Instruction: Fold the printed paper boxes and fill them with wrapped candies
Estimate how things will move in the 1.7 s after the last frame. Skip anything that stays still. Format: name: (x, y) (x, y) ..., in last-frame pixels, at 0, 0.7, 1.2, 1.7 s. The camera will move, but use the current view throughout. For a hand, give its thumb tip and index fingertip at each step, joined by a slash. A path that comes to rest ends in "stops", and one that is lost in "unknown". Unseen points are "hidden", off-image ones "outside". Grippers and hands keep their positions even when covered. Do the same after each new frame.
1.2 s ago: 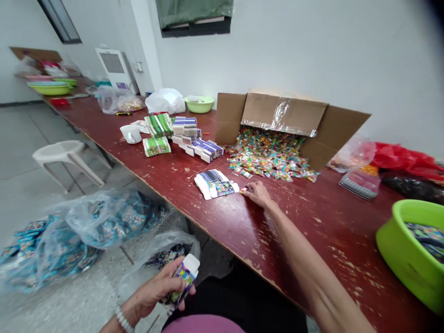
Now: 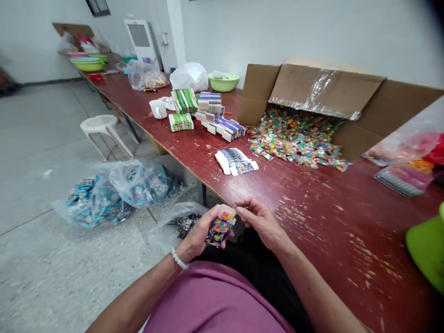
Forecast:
left hand: (221, 205)/(234, 220) (226, 209)/(234, 214) (221, 204)/(240, 209) (223, 211)/(232, 203)
right hand: (238, 209)/(237, 207) (231, 214)/(230, 216) (228, 218)/(230, 221) (216, 246)/(222, 214)

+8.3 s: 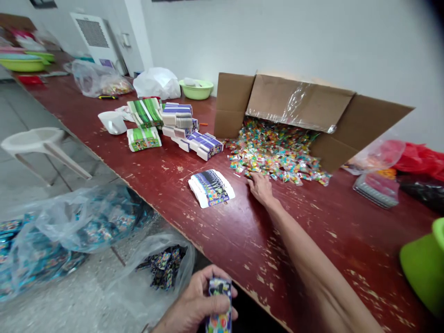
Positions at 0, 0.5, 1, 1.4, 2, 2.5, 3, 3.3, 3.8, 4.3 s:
printed purple paper box: (219, 307) outside (219, 313) (225, 329) (219, 324) (219, 329) (216, 329) (208, 323) hidden hidden
wrapped colorful candy: (249, 175) (258, 218) (253, 295) (248, 332) hidden hidden hidden hidden hidden hidden
left hand: (228, 298)/(224, 282) outside/(192, 325) (224, 324)/(231, 290) outside/(241, 308) (228, 302)/(231, 292) (225, 298)/(230, 283) (214, 274)/(235, 279) (217, 283)/(230, 275) (162, 265)/(164, 255) (176, 264)/(177, 251)
right hand: (250, 180)/(248, 174) (259, 219)/(261, 213) (258, 279)/(258, 264) (253, 303)/(251, 286) (239, 313)/(235, 283) (230, 314)/(233, 301) (222, 317)/(223, 303) (218, 317)/(216, 308) (238, 206)/(241, 198) (229, 197)/(233, 198)

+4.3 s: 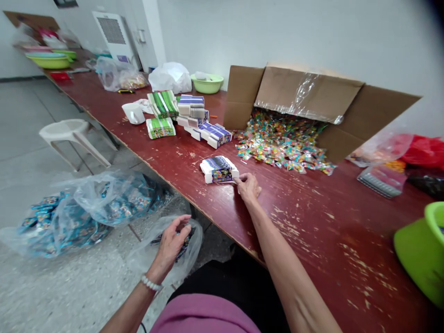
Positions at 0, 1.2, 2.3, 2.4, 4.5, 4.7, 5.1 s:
printed purple paper box: (222, 174) (223, 246) (223, 254) (219, 256) hidden hidden hidden
bunch of wrapped candies: (274, 149) (274, 149) (274, 149) (274, 149) (262, 147) (265, 152) (275, 178)
left hand: (191, 225)/(190, 218) (238, 252)/(237, 250) (227, 234)/(227, 228) (222, 228)/(231, 229) unknown
right hand: (236, 178)/(239, 179) (234, 235)/(236, 240) (234, 233)/(233, 231) (232, 234)/(230, 237) (255, 137)/(259, 131) (258, 143)/(261, 135) (268, 166)/(268, 159)

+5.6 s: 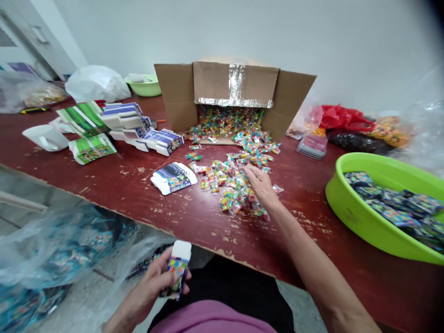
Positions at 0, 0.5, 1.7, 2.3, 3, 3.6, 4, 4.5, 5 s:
printed purple paper box: (177, 272) (211, 276) (202, 297) (197, 301) hidden hidden hidden hidden hidden
printed purple paper box: (179, 182) (179, 182) hidden hidden (179, 182) (174, 202) (195, 240) (210, 227) (203, 280)
printed purple paper box: hidden hidden hidden hidden hidden (166, 209) (184, 255) (183, 238) (178, 260)
left hand: (183, 273)/(187, 255) (217, 289)/(222, 261) (202, 258)/(222, 263) (202, 271)/(216, 254) (126, 269)/(134, 265) (121, 251)/(122, 240) (187, 235)/(190, 246) (185, 211)/(186, 212) (213, 295)/(220, 278)
right hand: (242, 170)/(238, 172) (228, 240)/(225, 231) (214, 276)/(209, 280) (204, 295)/(200, 283) (184, 186)/(192, 178) (187, 191)/(194, 193) (208, 224)/(213, 224) (229, 219)/(232, 221) (215, 245)/(215, 238)

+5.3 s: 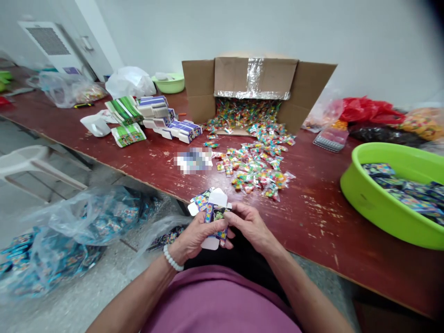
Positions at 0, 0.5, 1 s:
printed purple paper box: (216, 221) (221, 223) (224, 239)
left hand: (229, 221)/(229, 220) (224, 222)/(217, 201) (225, 226)/(220, 208)
right hand: (226, 211)/(223, 211) (229, 212)/(231, 204) (229, 217)/(230, 215)

